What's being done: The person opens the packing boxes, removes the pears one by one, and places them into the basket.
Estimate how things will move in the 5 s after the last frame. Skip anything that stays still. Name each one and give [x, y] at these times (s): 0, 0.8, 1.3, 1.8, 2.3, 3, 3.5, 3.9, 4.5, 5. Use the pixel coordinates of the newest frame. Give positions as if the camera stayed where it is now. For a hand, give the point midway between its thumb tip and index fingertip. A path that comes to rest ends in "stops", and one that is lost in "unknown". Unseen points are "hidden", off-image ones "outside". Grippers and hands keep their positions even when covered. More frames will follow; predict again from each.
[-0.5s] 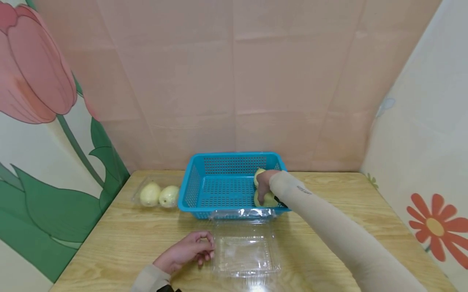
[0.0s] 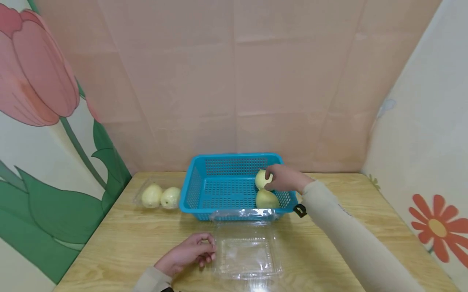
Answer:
clear plastic clamshell box: [246, 247] [246, 247] [248, 246] [252, 245] [266, 248] [302, 246] [321, 242] [333, 234] [324, 219] [320, 207]
left hand: [223, 250] [223, 251] [224, 250] [229, 251] [225, 249] [215, 246] [211, 243] [210, 243] [208, 243] [205, 238]
right hand: [274, 185] [286, 237] [285, 241] [289, 242] [305, 246] [339, 242] [358, 236] [368, 232] [357, 212] [349, 198]

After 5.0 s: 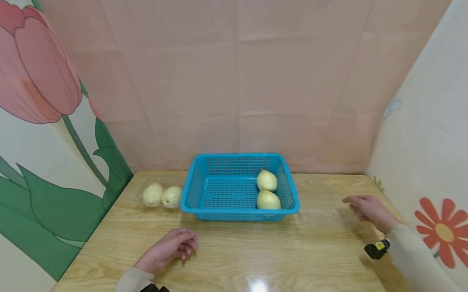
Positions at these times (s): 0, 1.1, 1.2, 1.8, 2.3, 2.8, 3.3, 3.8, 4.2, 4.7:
clear plastic clamshell box: [161, 193] [161, 193] [161, 193] [161, 193] [160, 195] [158, 198] [153, 207] [151, 219] [153, 231] [162, 242]
pale yellow pear: [173, 197] [173, 197] [173, 197] [173, 197] [171, 198] [169, 201] [164, 211] [161, 224] [160, 238] [170, 249]
pale yellow pear: [153, 195] [153, 195] [153, 195] [153, 195] [152, 196] [148, 200] [142, 210] [139, 221] [140, 228] [150, 239]
left hand: [205, 238] [157, 206] [153, 206] [142, 201] [143, 199] [141, 204] [134, 213] [132, 221] [130, 230] [140, 238]
right hand: [353, 200] [362, 207] [354, 214] [322, 261] [309, 262] [305, 258] [305, 259] [304, 259] [304, 261] [300, 260]

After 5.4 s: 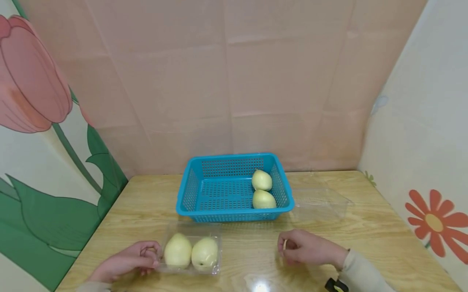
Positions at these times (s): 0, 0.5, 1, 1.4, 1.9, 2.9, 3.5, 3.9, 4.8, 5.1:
clear plastic clamshell box: [191, 249] [216, 248] [236, 247] [244, 245] [246, 245] [246, 244] [246, 244] [246, 245] [239, 247] [239, 247]
pale yellow pear: [205, 254] [230, 249] [248, 245] [256, 239] [253, 244] stops
pale yellow pear: [178, 251] [202, 248] [222, 247] [227, 246] [223, 247] stops
left hand: [166, 261] [192, 261] [215, 260] [223, 261] [223, 262] [223, 261] [226, 262] [224, 261] [217, 262] [217, 262]
right hand: [290, 256] [283, 256] [266, 259] [246, 269] [231, 272] [230, 270] [230, 266] [236, 264] [252, 260] [253, 256]

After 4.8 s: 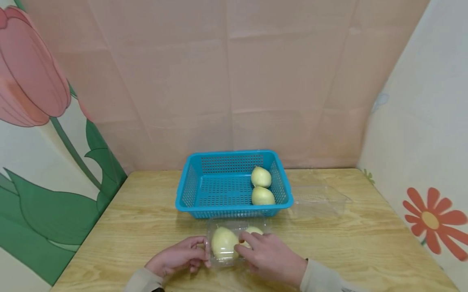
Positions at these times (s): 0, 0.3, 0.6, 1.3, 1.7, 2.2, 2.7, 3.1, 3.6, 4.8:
pale yellow pear: [252, 238] [252, 238] [252, 238] [252, 238] [252, 238] [252, 238] [252, 238] [252, 238] [249, 248] [248, 246]
left hand: [216, 258] [216, 257] [216, 257] [216, 257] [216, 257] [216, 258] [216, 259] [217, 258] [219, 247] [220, 244]
right hand: [251, 255] [252, 252] [255, 251] [259, 250] [261, 237] [275, 219] [285, 234] [268, 243] [261, 245] [257, 247]

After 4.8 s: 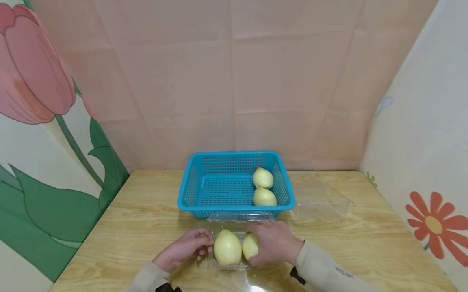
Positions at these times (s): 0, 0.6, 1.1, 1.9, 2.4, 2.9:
pale yellow pear: [253, 247] [257, 245] [266, 248] [283, 218] [274, 192] [261, 177]
right hand: [258, 248] [261, 245] [269, 250] [286, 219] [279, 192] [265, 176]

